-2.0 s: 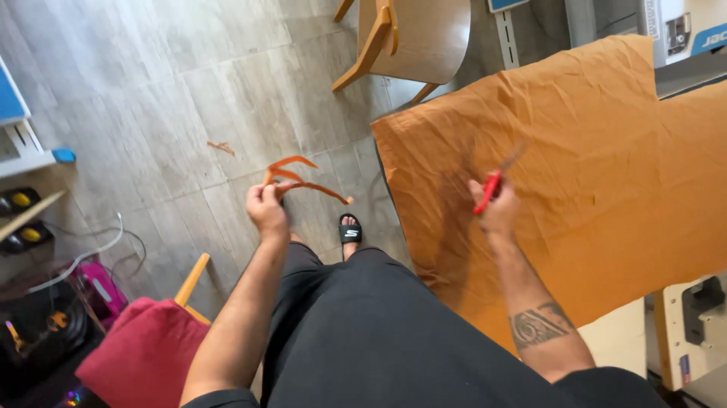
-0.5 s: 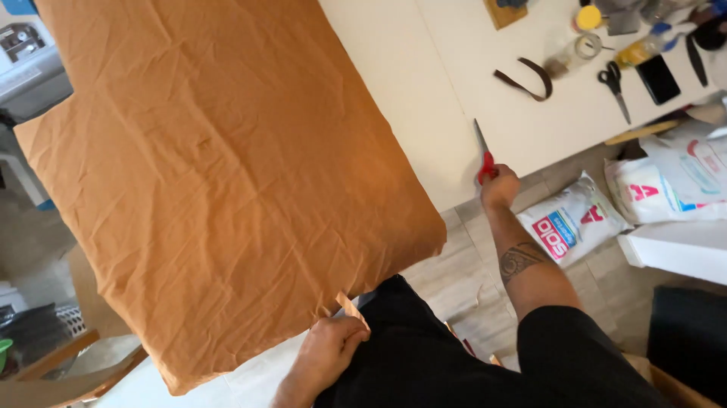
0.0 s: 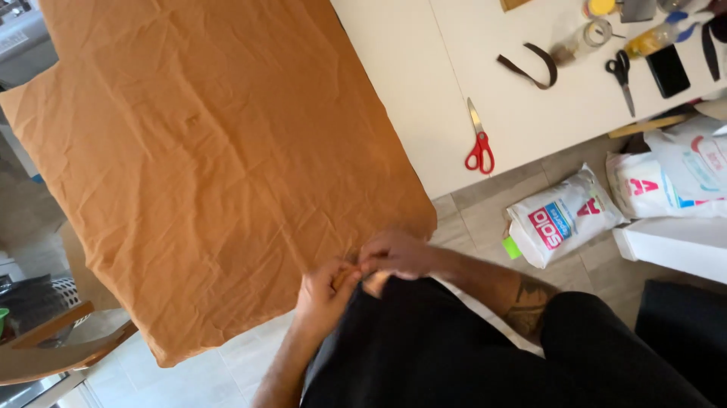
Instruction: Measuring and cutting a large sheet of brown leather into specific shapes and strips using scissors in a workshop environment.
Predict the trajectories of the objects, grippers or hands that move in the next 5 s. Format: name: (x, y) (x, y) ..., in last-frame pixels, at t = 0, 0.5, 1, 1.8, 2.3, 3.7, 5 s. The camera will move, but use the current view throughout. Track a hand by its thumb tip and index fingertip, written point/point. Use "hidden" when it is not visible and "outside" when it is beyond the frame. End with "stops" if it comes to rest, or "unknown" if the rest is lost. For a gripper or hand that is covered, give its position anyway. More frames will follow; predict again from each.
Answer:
thin brown leather offcut: (373, 279) (430, 234) (424, 303) (527, 62) stops
large brown leather sheet: (210, 153) (210, 153) (210, 153) (223, 166) (255, 183) (195, 140) (195, 140)
left hand: (357, 274)/(356, 274) (324, 302)/(323, 305) (421, 309)/(418, 300) (358, 257)/(371, 265) (286, 317)/(294, 316) (185, 329)/(129, 328) (321, 273)/(316, 241)
right hand: (361, 269)/(366, 274) (605, 199)/(590, 205) (436, 278)/(436, 285) (418, 232)/(429, 229) (419, 210)/(424, 207) (468, 249)/(496, 240) outside

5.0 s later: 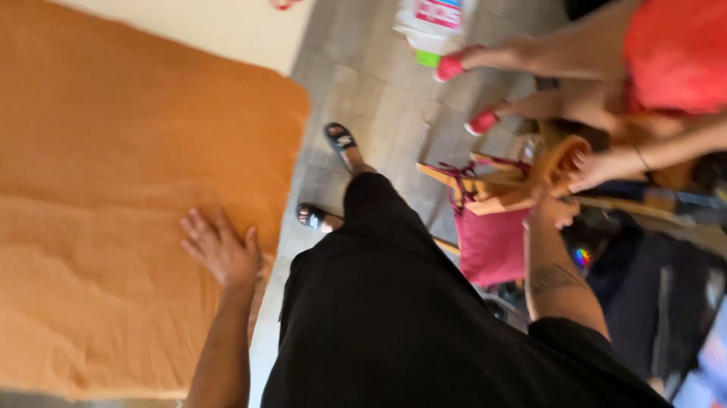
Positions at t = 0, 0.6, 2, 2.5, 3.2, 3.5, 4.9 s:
wide brown leather strip: (559, 170) (459, 138) (20, 251) outside (68, 223) (116, 207) (128, 216)
left hand: (255, 228)/(218, 209) (248, 214)/(215, 208) (24, 286)/(46, 289) outside (55, 374)/(44, 406) (43, 360)/(14, 352) (146, 358)/(142, 378)
right hand: (540, 178)/(572, 201) (471, 106)/(479, 115) (92, 109)/(133, 111) outside outside outside outside

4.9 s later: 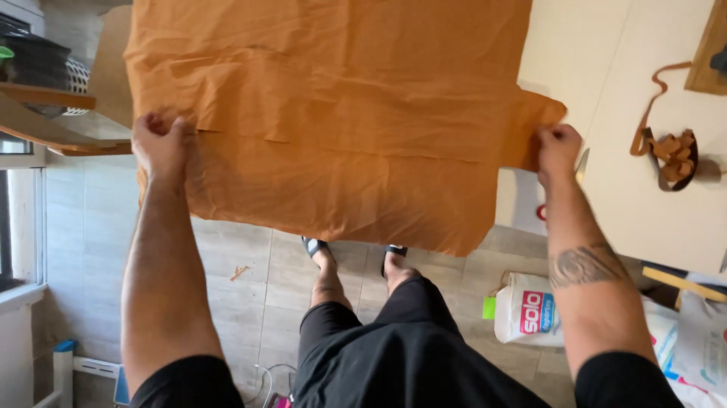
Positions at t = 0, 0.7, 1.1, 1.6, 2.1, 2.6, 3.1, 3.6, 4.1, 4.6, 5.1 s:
wide brown leather strip: (352, 116) (287, 192) (296, 293) (285, 329) (285, 285) (284, 265) (301, 236) (283, 228) (292, 213) (287, 223) (333, 239)
left hand: (182, 120)/(155, 114) (66, 197)/(49, 195) (117, 297)/(115, 287) (109, 268)/(116, 272) (94, 257)/(86, 259) (116, 246)/(107, 243) (130, 228)/(129, 228) (136, 219)/(136, 219) (144, 191)/(142, 188) (132, 201)/(133, 197) (175, 226)/(173, 225)
right hand: (541, 131)/(546, 134) (599, 241)/(615, 240) (517, 302)/(525, 303) (522, 380)/(528, 359) (508, 335)/(512, 339) (482, 289)/(484, 281) (497, 251)/(500, 246) (493, 244)/(494, 241) (505, 245)/(506, 237) (498, 249)/(499, 246) (546, 278)/(563, 282)

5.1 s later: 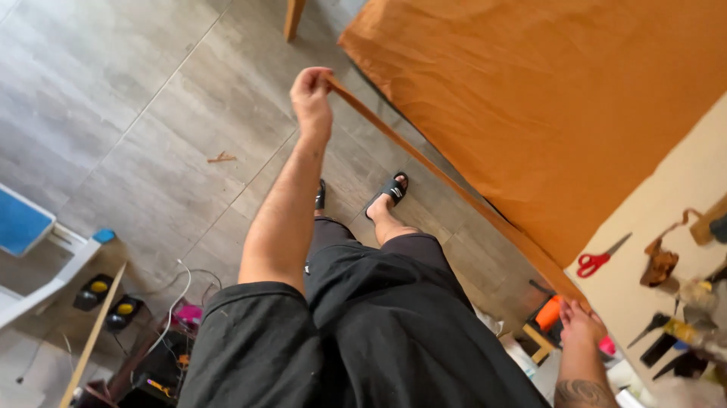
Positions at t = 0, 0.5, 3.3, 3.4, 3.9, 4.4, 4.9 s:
wide brown leather strip: (457, 189) (470, 200) (570, 266) (567, 266) (578, 267) (565, 248) (569, 246)
left hand: (326, 78)/(331, 76) (348, 61)/(354, 57) (584, 114)/(619, 81) (609, 172)/(634, 144) (561, 262)/(594, 261) (569, 246)/(573, 247) (581, 247)/(575, 248)
right hand: (572, 303)/(586, 311) (593, 317)/(603, 318) (561, 280)/(573, 275) (558, 280)/(569, 274) (580, 271)/(587, 268) (554, 262)/(560, 262) (571, 265)/(583, 264)

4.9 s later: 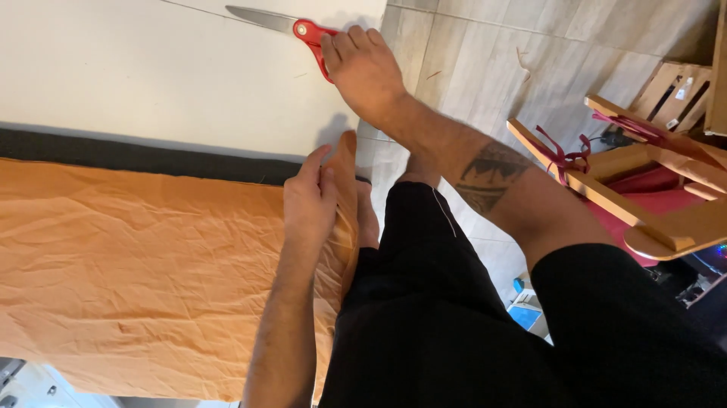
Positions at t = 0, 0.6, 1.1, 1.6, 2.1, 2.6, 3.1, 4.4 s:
red-handled scissors: (304, 31) (407, 105) (386, 140) (425, 140) (450, 146) (491, 95) (485, 28) (401, 93)
wide brown leather strip: (342, 227) (349, 229) (356, 239) (386, 201) (396, 207) (415, 185) (394, 213) (300, 289)
left hand: (324, 171)/(328, 148) (334, 163)/(334, 144) (358, 158)/(358, 140) (372, 250)/(354, 226) (390, 278)/(386, 272) (394, 270)/(392, 260) (384, 318)/(385, 315) (332, 357)/(308, 358)
right hand: (347, 53)/(332, 39) (394, 144)/(397, 100) (356, 183)/(379, 141) (399, 180)/(416, 148) (424, 189)/(436, 157) (460, 158)/(468, 118) (436, 116)/(445, 73) (388, 141)/(394, 124)

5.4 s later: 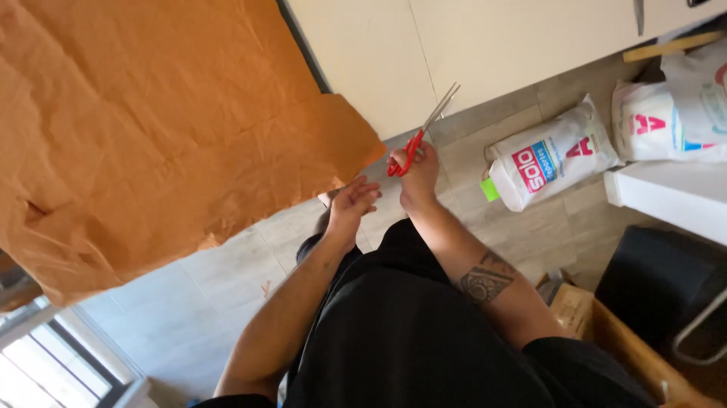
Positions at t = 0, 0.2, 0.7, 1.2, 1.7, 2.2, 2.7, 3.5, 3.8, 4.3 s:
red-handled scissors: (418, 138) (404, 142) (420, 130) (426, 212) (398, 196) (394, 194) (393, 195) (396, 193) (384, 175) (386, 179)
left hand: (374, 195)/(364, 178) (371, 182)/(367, 174) (364, 163)/(372, 165) (368, 157)/(367, 162) (371, 157)/(366, 163) (369, 163)/(364, 160) (368, 164)/(362, 160) (371, 159)/(360, 155) (366, 167)/(365, 172) (368, 165)/(361, 165)
right hand: (391, 151)/(409, 141) (385, 145)/(397, 146) (397, 151)/(412, 133) (427, 235)/(421, 228) (393, 217)/(397, 219) (393, 214)/(393, 213) (394, 216)/(394, 213) (398, 213)/(393, 211) (383, 198)/(388, 198) (386, 204)/(387, 200)

